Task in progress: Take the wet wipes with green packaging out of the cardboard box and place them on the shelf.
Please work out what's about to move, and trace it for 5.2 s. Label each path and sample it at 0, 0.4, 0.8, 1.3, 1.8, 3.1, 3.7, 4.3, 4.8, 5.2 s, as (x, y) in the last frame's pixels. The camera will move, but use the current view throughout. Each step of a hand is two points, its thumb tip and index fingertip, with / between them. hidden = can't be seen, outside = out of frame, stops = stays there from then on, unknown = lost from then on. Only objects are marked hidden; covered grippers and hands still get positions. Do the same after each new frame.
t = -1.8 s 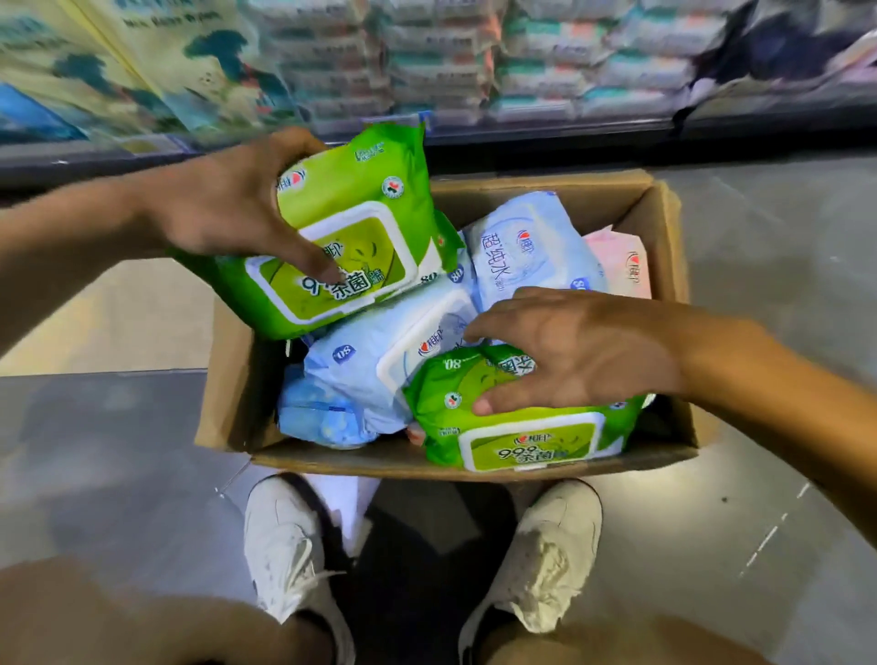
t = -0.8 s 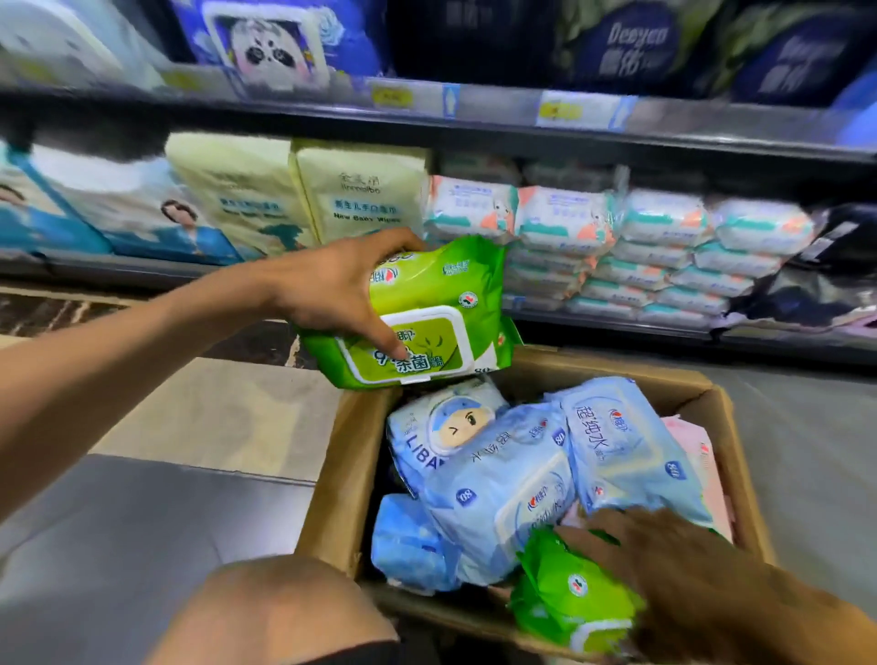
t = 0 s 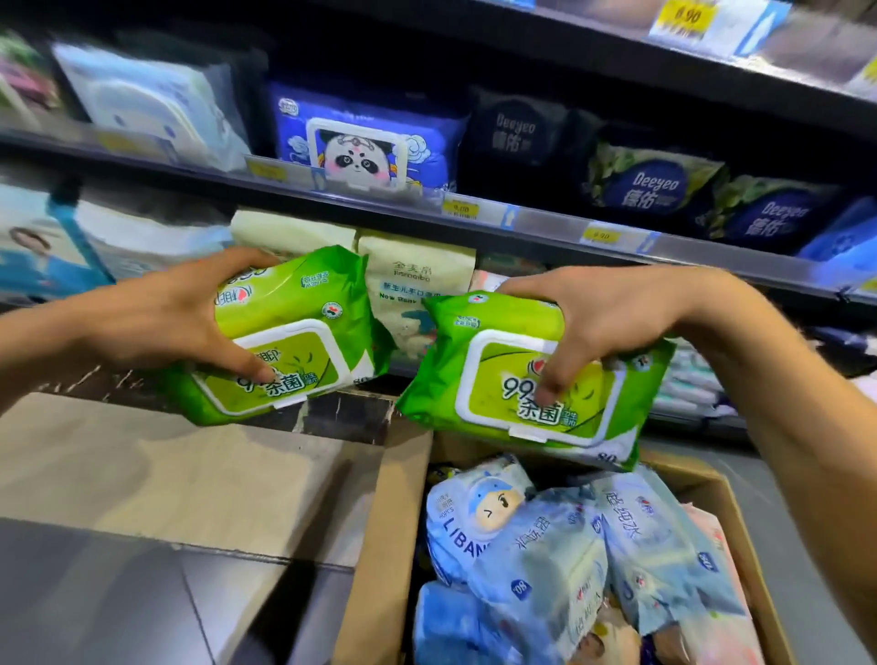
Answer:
green wet wipes pack: (274, 343) (189, 336) (146, 242) outside outside outside outside outside outside outside
green wet wipes pack: (537, 380) (480, 331) (446, 213) outside outside outside outside outside outside outside
left hand: (265, 388)/(287, 276) (182, 372)/(230, 274) (139, 273)/(188, 175) outside outside outside outside outside outside outside
right hand: (538, 401)/(492, 333) (487, 343)/(455, 290) (454, 227)/(422, 169) outside outside outside outside outside outside outside

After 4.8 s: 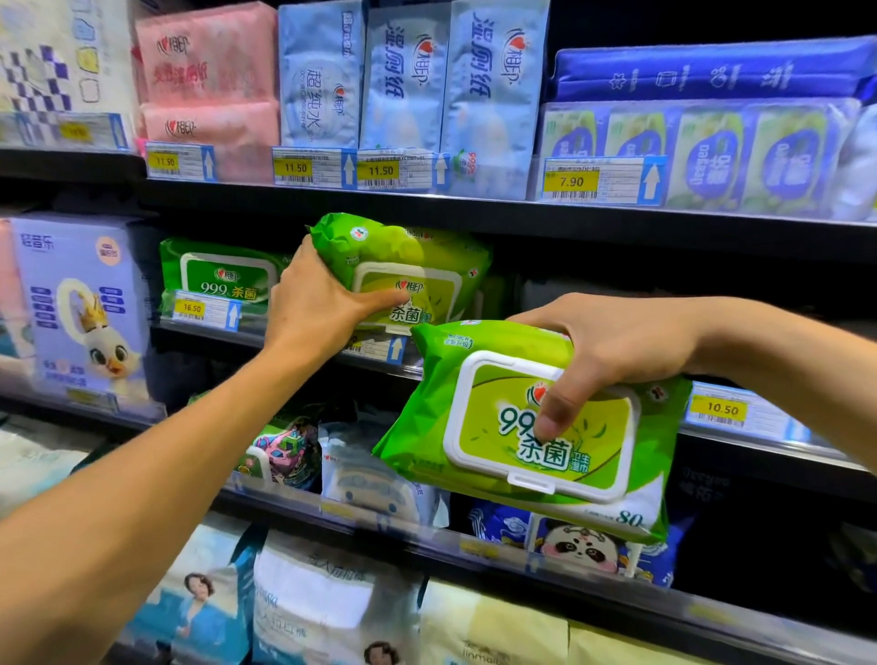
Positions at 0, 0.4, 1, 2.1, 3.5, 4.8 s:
green wet wipes pack: (401, 277) (418, 286) (425, 299) (413, 262) hidden hidden
green wet wipes pack: (537, 425) (529, 429) (558, 435) (544, 378) (403, 269) (397, 277)
left hand: (415, 289)/(347, 248) (420, 286)/(363, 285) (405, 301)/(385, 246) (480, 384)/(466, 286) (355, 307)/(346, 240) (350, 325)/(343, 255)
right hand: (536, 433)/(496, 380) (536, 434)/(496, 382) (563, 436)/(523, 386) (535, 398)/(509, 320) (437, 321)/(466, 247) (427, 321)/(467, 267)

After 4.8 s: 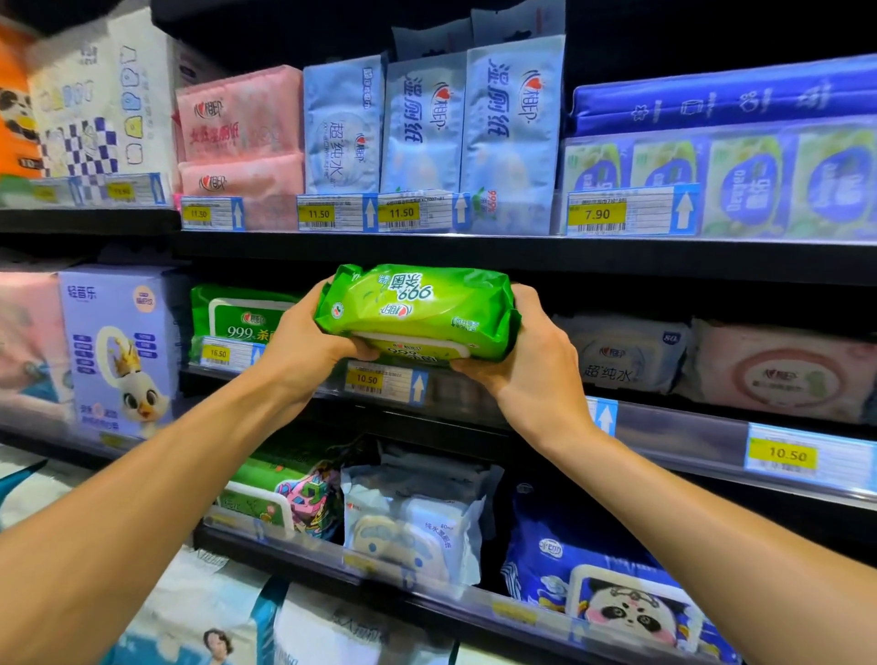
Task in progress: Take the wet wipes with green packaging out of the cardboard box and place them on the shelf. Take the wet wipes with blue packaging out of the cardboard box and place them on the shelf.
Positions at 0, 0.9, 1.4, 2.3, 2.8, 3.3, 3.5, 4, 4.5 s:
green wet wipes pack: (418, 315) (409, 348) (396, 341) (392, 350) (401, 353) stops
left hand: (371, 366)/(364, 296) (376, 301)/(370, 281) (362, 299)/(357, 281) (372, 352)/(341, 297) (406, 415)/(384, 346) outside/(685, 553) outside outside outside
right hand: (450, 361)/(490, 304) (444, 363)/(482, 366) (436, 348)/(457, 316) (479, 371)/(468, 315) (523, 457)/(496, 395) outside/(782, 590) outside outside unknown

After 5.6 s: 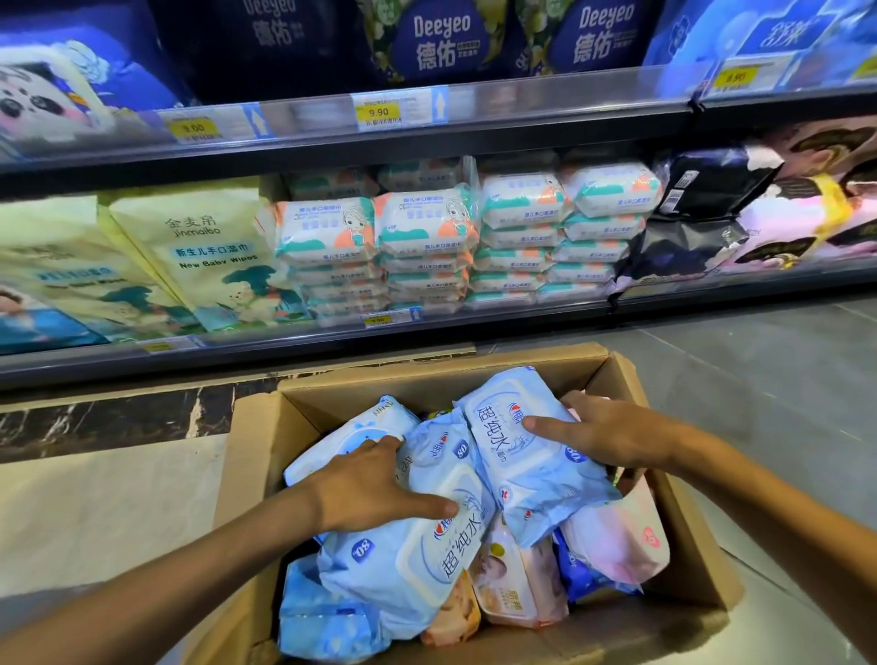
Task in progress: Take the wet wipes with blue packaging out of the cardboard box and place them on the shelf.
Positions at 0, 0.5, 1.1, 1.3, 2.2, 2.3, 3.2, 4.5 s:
light blue pure water wipes pack: (411, 535) (406, 540) (372, 537) (311, 478) outside outside hidden outside
light blue pure water wipes pack: (532, 450) (518, 453) (522, 450) (507, 420) (156, 87) outside hidden hidden
left hand: (458, 508)/(412, 459) (460, 533)/(411, 443) (417, 542)/(405, 451) (362, 489)/(357, 391) outside outside unknown
right hand: (519, 417)/(557, 428) (499, 420)/(520, 417) (516, 452)/(519, 407) (504, 423)/(504, 368) (290, 129)/(255, 19) (235, 48)/outside outside outside

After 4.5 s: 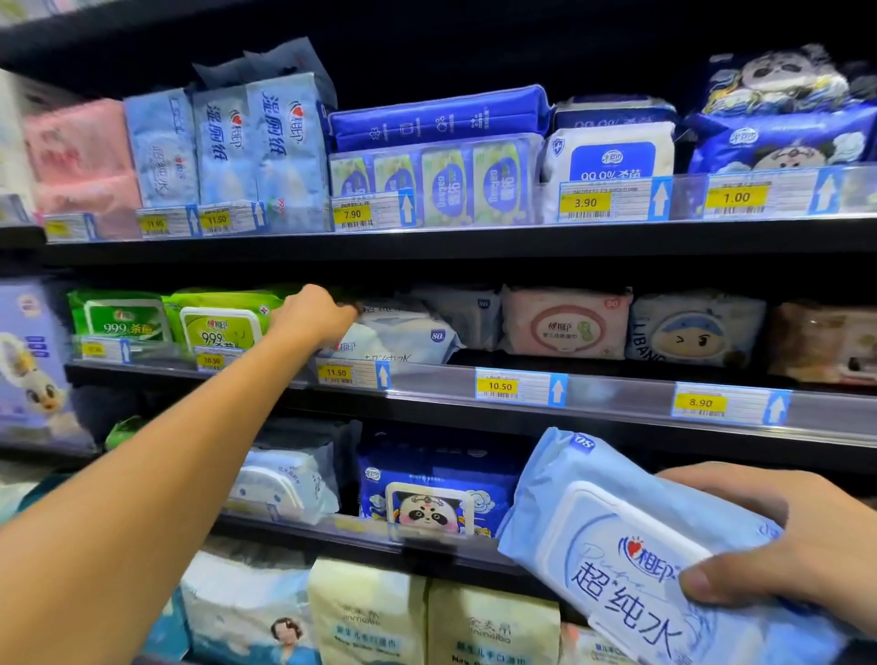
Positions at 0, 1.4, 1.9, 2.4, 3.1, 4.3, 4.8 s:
light blue pure water wipes pack: (391, 340) hidden hidden hidden (377, 318) hidden hidden
light blue pure water wipes pack: (658, 569) hidden hidden hidden (484, 491) (382, 306) (395, 339)

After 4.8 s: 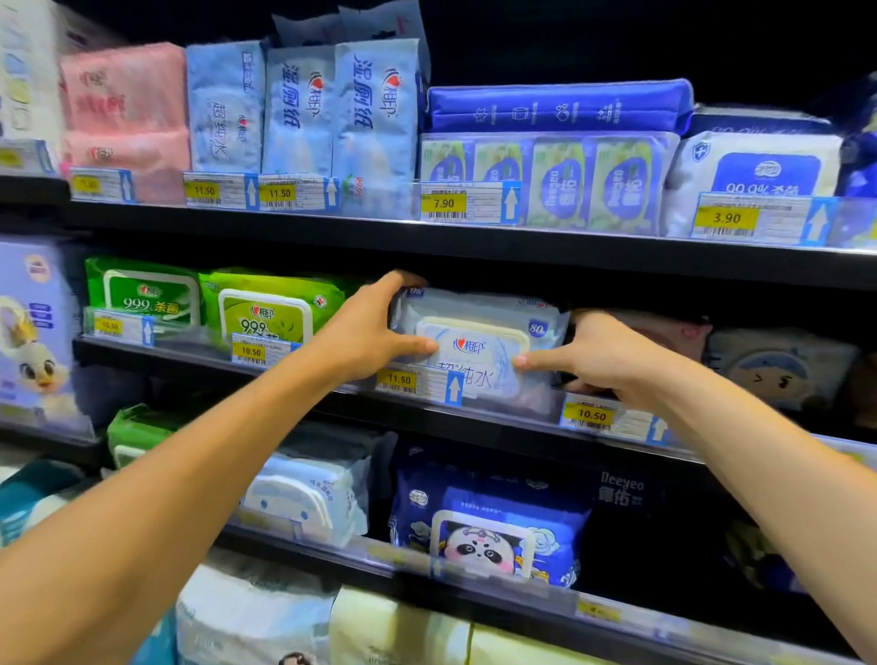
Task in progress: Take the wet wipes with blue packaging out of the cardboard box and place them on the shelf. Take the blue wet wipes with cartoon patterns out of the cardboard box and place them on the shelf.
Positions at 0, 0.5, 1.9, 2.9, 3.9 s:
light blue pure water wipes pack: (476, 350) (471, 350) (525, 435) hidden hidden
left hand: (438, 347)/(428, 284) (431, 353)/(423, 291) outside outside outside
right hand: (509, 367)/(528, 352) (504, 370)/(525, 350) outside outside outside

